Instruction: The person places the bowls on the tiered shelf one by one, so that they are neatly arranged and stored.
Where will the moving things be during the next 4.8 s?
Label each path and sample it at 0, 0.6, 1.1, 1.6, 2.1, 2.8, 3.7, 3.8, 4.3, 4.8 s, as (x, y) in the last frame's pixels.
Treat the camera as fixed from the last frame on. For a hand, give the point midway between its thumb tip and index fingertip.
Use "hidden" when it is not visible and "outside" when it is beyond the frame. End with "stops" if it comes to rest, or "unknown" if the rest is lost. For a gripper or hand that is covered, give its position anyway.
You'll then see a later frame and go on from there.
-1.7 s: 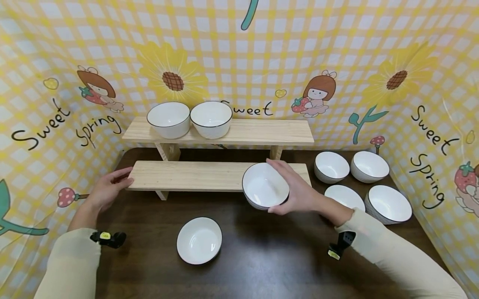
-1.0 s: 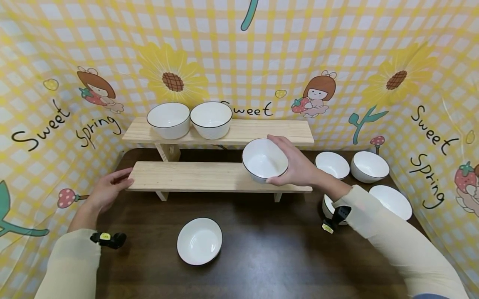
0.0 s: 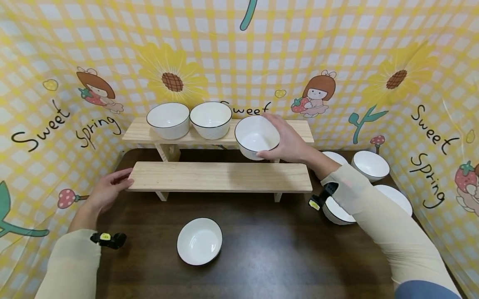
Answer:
white bowl with black rim: (257, 137) (254, 128) (253, 124) stops
right hand: (251, 133) (248, 125) (247, 120) (245, 118) (244, 117) (245, 117) (251, 137) (251, 142) (247, 162) (241, 190)

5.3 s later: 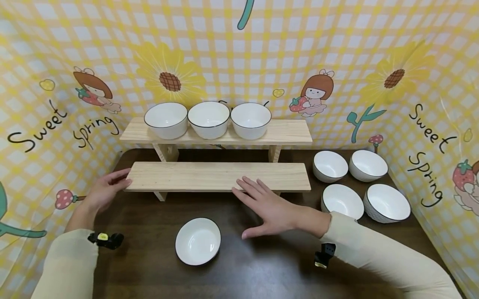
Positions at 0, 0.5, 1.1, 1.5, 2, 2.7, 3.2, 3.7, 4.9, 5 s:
white bowl with black rim: (198, 241) (198, 241) (198, 241) (198, 241) (198, 241) (197, 242) (198, 243) (205, 239) (237, 226) (241, 224)
right hand: (230, 210) (220, 223) (207, 234) (197, 237) (192, 241) (192, 240) (193, 240) (199, 236) (230, 224) (233, 223)

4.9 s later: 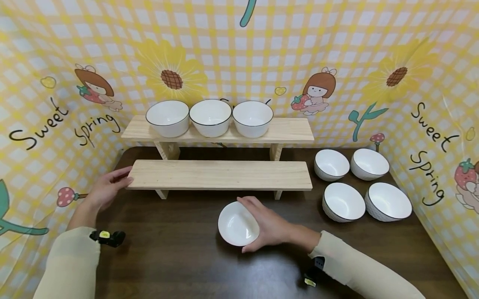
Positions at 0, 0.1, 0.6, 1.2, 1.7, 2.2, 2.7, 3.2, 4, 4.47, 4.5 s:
white bowl with black rim: (239, 223) (243, 222) (262, 218) (282, 208) (292, 193) (297, 177) (299, 156) (304, 138) (298, 122) (294, 121) (294, 121)
right hand: (231, 222) (235, 221) (253, 216) (274, 206) (284, 191) (289, 175) (291, 154) (296, 135) (290, 119) (284, 120) (284, 120)

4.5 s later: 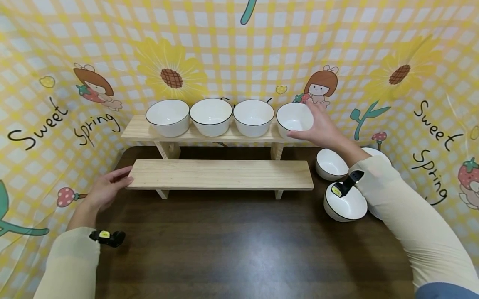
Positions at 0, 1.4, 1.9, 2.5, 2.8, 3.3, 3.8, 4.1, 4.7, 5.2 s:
right hand: (285, 119) (282, 117) (284, 114) (289, 115) (296, 124) (305, 136) (315, 153) (321, 165) (339, 186) (358, 194)

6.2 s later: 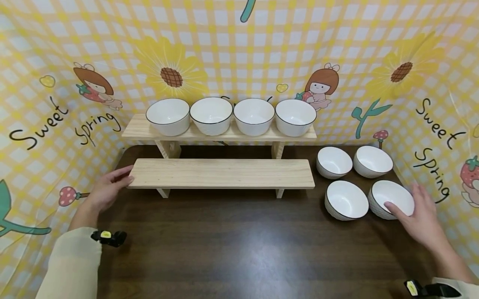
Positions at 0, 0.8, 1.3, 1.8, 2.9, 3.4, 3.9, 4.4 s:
white bowl with black rim: (391, 200) (389, 199) (389, 199) (389, 200) (395, 201) (392, 196) (383, 190) (371, 189)
right hand: (389, 192) (382, 194) (382, 195) (382, 197) (386, 198) (386, 191) (375, 188) (364, 186)

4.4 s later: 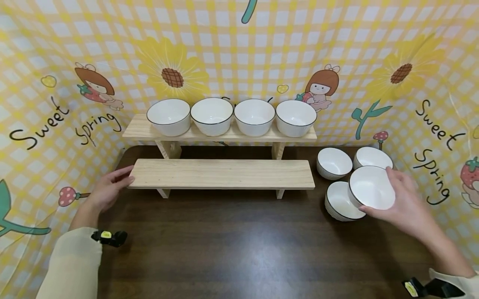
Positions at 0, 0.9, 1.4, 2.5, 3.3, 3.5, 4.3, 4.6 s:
white bowl with black rim: (371, 189) (339, 187) (316, 186) (275, 182) (237, 183) (228, 185) (198, 182) (190, 179)
right hand: (364, 187) (331, 184) (308, 183) (267, 180) (231, 181) (222, 183) (194, 180) (186, 177)

